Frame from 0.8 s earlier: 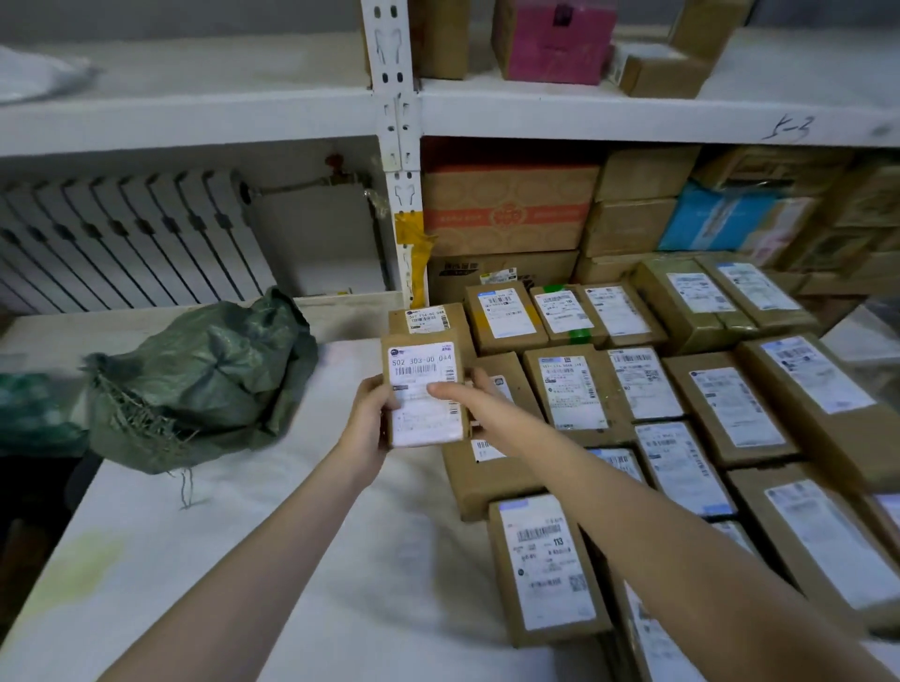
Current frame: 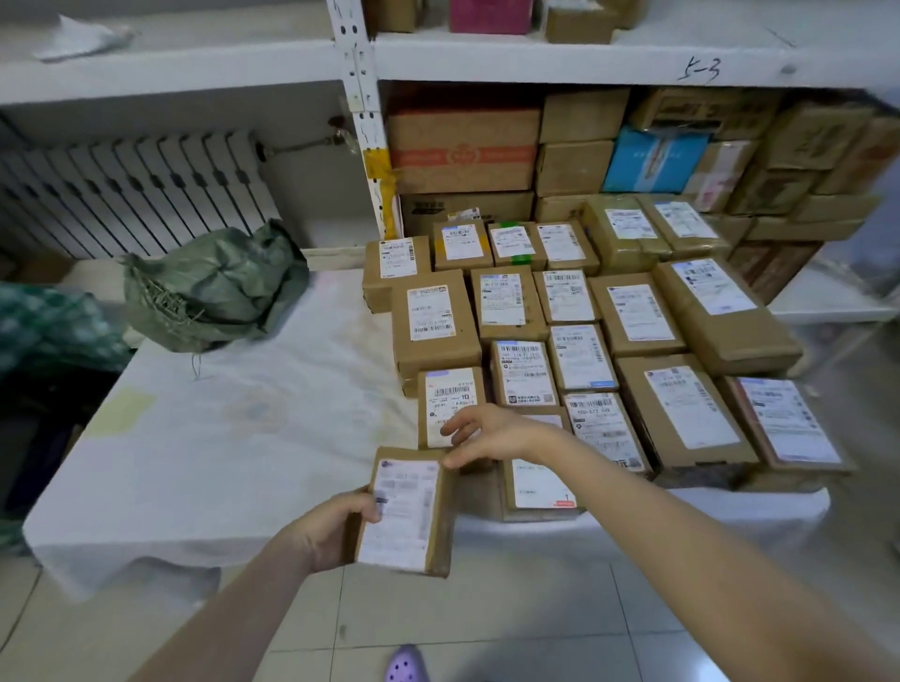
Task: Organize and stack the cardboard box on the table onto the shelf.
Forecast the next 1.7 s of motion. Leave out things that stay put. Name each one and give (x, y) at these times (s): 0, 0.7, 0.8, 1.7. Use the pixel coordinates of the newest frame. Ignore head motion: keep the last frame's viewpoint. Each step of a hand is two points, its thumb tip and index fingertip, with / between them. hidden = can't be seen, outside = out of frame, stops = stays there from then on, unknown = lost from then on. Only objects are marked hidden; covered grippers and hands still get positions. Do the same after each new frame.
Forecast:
small cardboard box with white shipping label: (406, 510) (365, 459) (355, 445) (394, 417)
left hand: (388, 535)/(415, 506) (331, 460)/(357, 443) (328, 453)/(351, 436) (382, 437)/(375, 412)
right hand: (444, 463)/(441, 434) (457, 461)/(424, 430) (456, 453)/(422, 429) (422, 441)/(409, 415)

